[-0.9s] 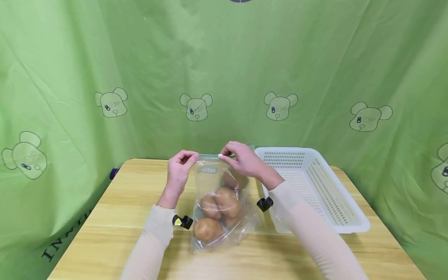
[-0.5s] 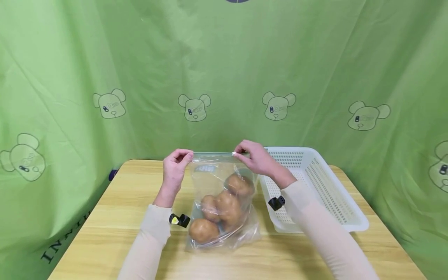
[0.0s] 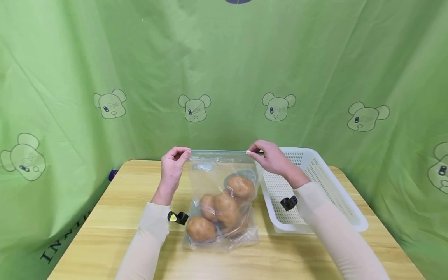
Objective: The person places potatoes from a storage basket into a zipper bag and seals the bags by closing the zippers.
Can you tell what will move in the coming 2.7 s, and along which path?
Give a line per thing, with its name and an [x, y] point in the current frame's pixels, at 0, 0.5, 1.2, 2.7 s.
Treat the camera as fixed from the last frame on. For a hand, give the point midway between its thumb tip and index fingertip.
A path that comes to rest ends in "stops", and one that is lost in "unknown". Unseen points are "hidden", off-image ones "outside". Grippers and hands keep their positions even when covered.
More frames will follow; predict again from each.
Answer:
clear zipper bag of potatoes: [222, 200] [220, 197] [220, 196] [218, 190]
right hand: [259, 153] [271, 152] [273, 151] [261, 151]

